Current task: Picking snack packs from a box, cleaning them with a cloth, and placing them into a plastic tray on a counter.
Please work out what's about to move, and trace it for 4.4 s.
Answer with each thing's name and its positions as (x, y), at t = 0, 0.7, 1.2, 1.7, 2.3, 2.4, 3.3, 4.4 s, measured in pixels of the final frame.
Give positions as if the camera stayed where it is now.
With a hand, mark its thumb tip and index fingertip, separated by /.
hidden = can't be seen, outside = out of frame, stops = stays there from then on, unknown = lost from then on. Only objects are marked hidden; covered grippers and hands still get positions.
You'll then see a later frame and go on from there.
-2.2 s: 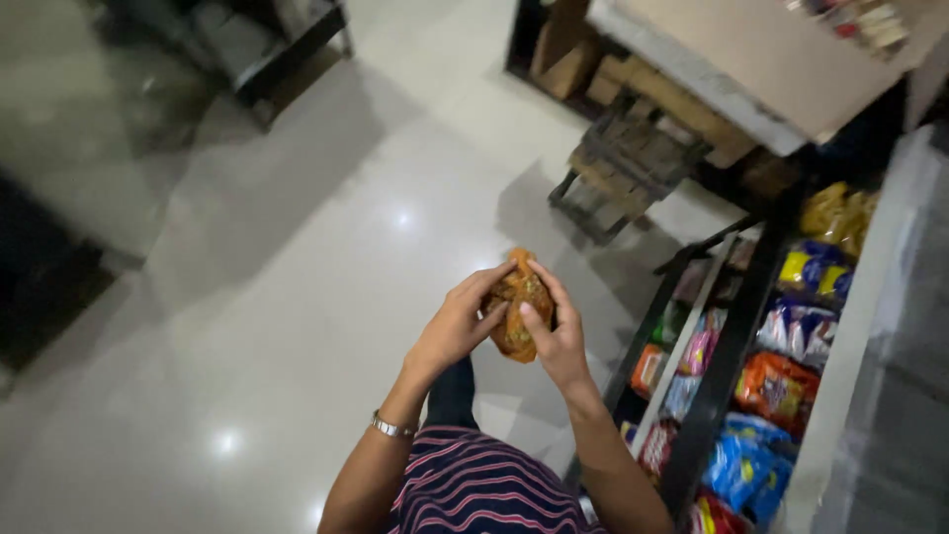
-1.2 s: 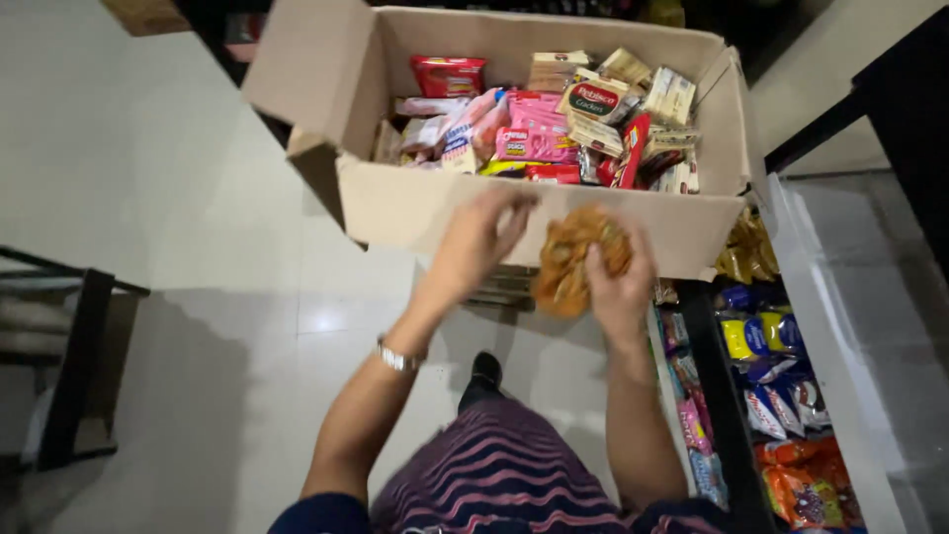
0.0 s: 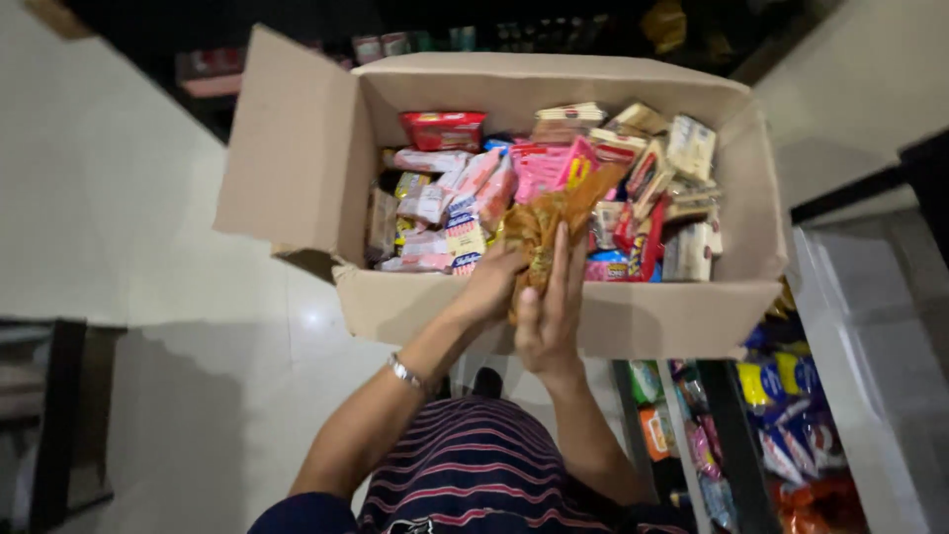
orange cloth: (546, 230) (418, 305) (49, 482) outside (89, 56) (44, 36) outside outside
pink wafer pack: (566, 171) (310, 356) outside outside outside outside outside outside
left hand: (535, 262)/(541, 212) (308, 366)/(293, 311) outside/(26, 403) outside/(44, 277) (59, 120)/outside (55, 98)/outside outside outside
right hand: (540, 274)/(572, 222) (423, 336)/(410, 295) (94, 527)/(68, 453) outside (106, 67)/(73, 56) (69, 34)/(21, 14) outside outside

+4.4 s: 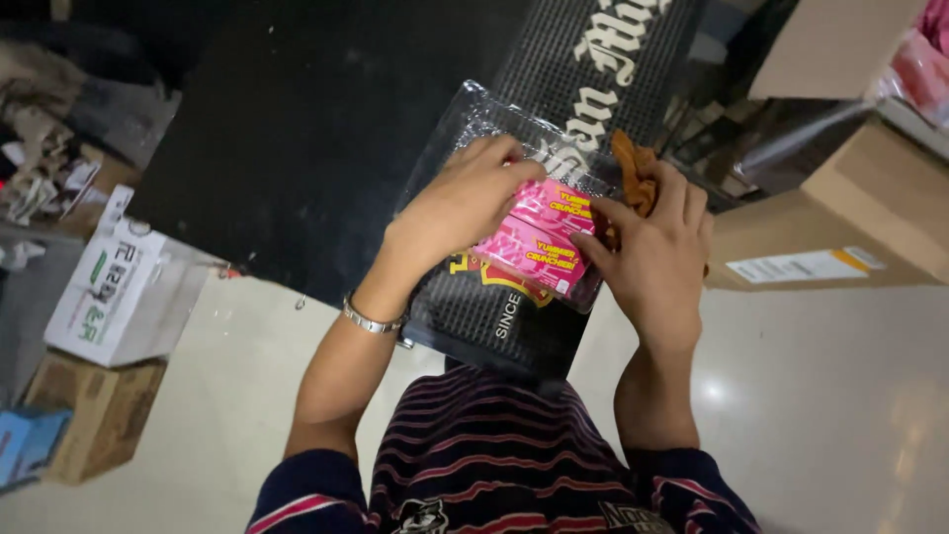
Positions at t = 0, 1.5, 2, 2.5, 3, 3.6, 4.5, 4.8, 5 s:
orange cloth: (635, 181) outside outside outside outside outside outside outside outside
left hand: (513, 200)/(542, 177) outside outside outside outside outside outside outside outside
right hand: (579, 237)/(596, 203) outside outside outside outside outside outside outside outside

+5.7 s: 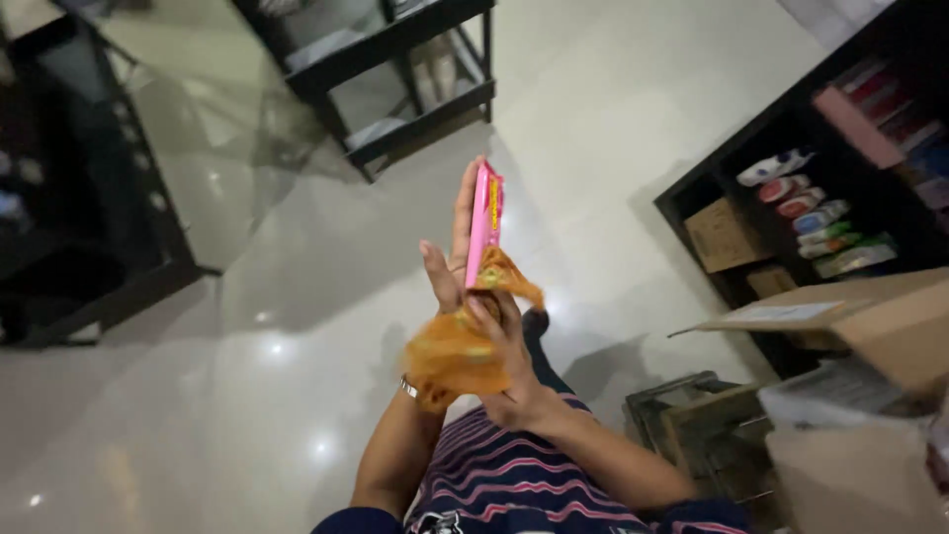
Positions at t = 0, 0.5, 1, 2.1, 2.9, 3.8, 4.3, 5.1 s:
orange cloth: (463, 344) (683, 62) (886, 43) outside outside outside (849, 84) (813, 526)
pink wafer pack: (483, 225) (708, 10) outside outside outside outside outside hidden
left hand: (439, 252)/(478, 165) outside outside outside outside outside (818, 19)/(881, 57) (868, 482)/outside
right hand: (485, 358)/(486, 299) (657, 67)/(724, 7) (815, 38)/(899, 10) outside outside outside (825, 62)/(801, 129) (782, 495)/outside

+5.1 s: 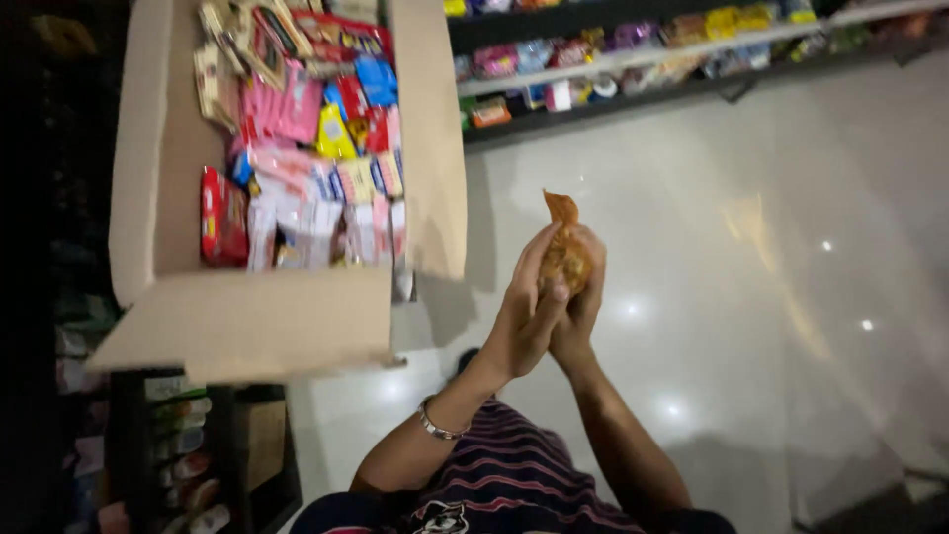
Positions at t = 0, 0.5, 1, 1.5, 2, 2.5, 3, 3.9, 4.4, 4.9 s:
orange cloth: (564, 252) (418, 94) (329, 32) (321, 80) outside (408, 21) (475, 136) (508, 375) outside outside
pink wafer pack: (304, 107) (304, 107) (304, 107) (290, 79) outside (463, 2) (558, 97) (670, 398) outside outside
cardboard box flap with white side: (252, 322) (252, 322) (259, 258) (271, 222) stops
left hand: (564, 285)/(554, 222) (445, 104)/(384, 99) (330, 80)/(333, 94) (307, 110)/(284, 99) outside outside/(401, 29) (588, 59)/(536, 115) (653, 396)/(658, 404) outside outside
right hand: (554, 272)/(576, 230) (406, 100)/(397, 77) (319, 39)/(323, 33) (328, 86)/(315, 76) outside (425, 4)/(369, 22) (499, 122)/(454, 158) (543, 371)/(527, 398) outside outside

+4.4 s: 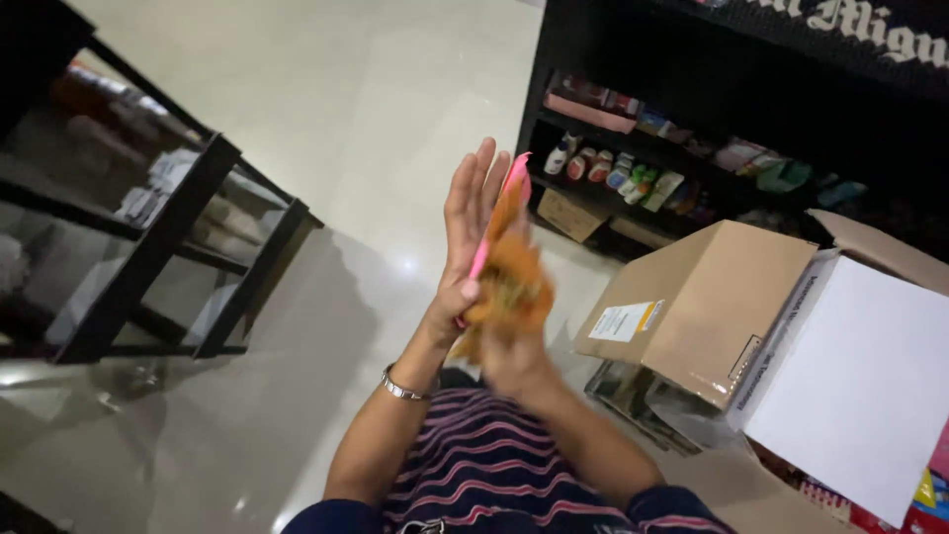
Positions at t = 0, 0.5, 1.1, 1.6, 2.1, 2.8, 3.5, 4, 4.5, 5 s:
orange cloth: (509, 282) (559, 150) (640, 49) outside outside outside (626, 439) outside outside outside
pink wafer pack: (495, 230) (545, 60) outside outside outside outside hidden hidden hidden hidden
left hand: (469, 291)/(466, 156) (542, 65)/(576, 16) outside outside outside outside (617, 390)/(652, 429) outside outside (946, 462)/outside
right hand: (485, 314)/(491, 263) (539, 179)/(532, 147) (616, 47)/(642, 35) outside outside outside (567, 411)/(599, 459) outside outside outside

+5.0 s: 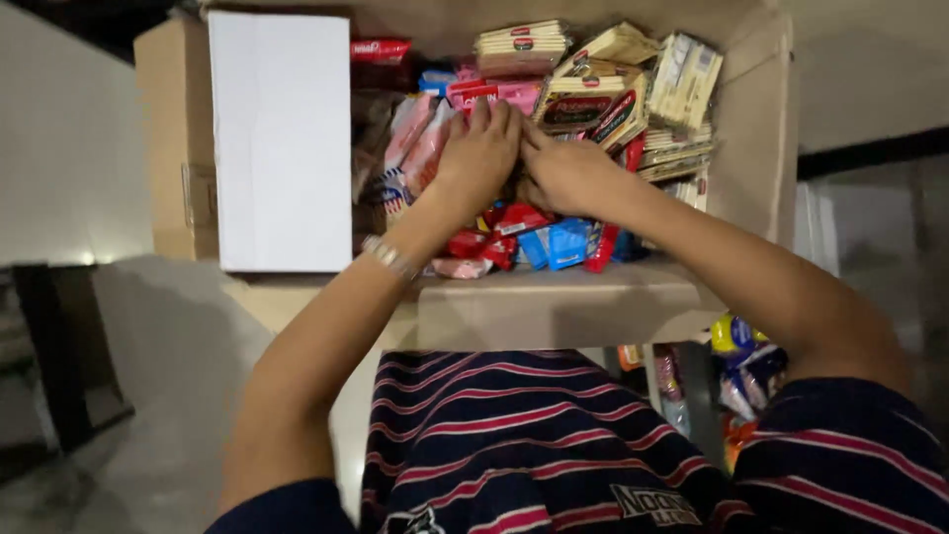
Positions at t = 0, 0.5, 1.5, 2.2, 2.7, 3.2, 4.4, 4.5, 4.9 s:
orange cloth: (529, 185) (554, 177) (543, 176) (549, 258) (552, 227) (555, 194) (404, 391) (403, 439) outside
pink wafer pack: hidden hidden hidden hidden hidden (508, 217) (380, 347) (372, 394) outside
bunch of pink wafer packs: (497, 98) (526, 111) (515, 111) (494, 215) (484, 185) (476, 158) (476, 158) (476, 158) hidden
Rebisco cracker pack: (575, 107) (575, 107) (575, 107) (575, 107) (560, 153) (549, 148) (549, 148) (549, 148) hidden
left hand: (502, 151)/(508, 105) (488, 121)/(490, 88) (507, 153)/(491, 82) (467, 251)/(453, 191) (564, 115)/(552, 119) (510, 235)/(490, 205) (357, 373)/(402, 335) (355, 411)/(376, 378) outside/(249, 514)
right hand: (529, 193)/(523, 139) (554, 188)/(557, 131) (522, 163)/(527, 75) (534, 254)/(508, 194) (468, 243)/(410, 180) (550, 198)/(565, 127) (397, 453)/(408, 411) (410, 491)/(403, 459) outside/(376, 494)

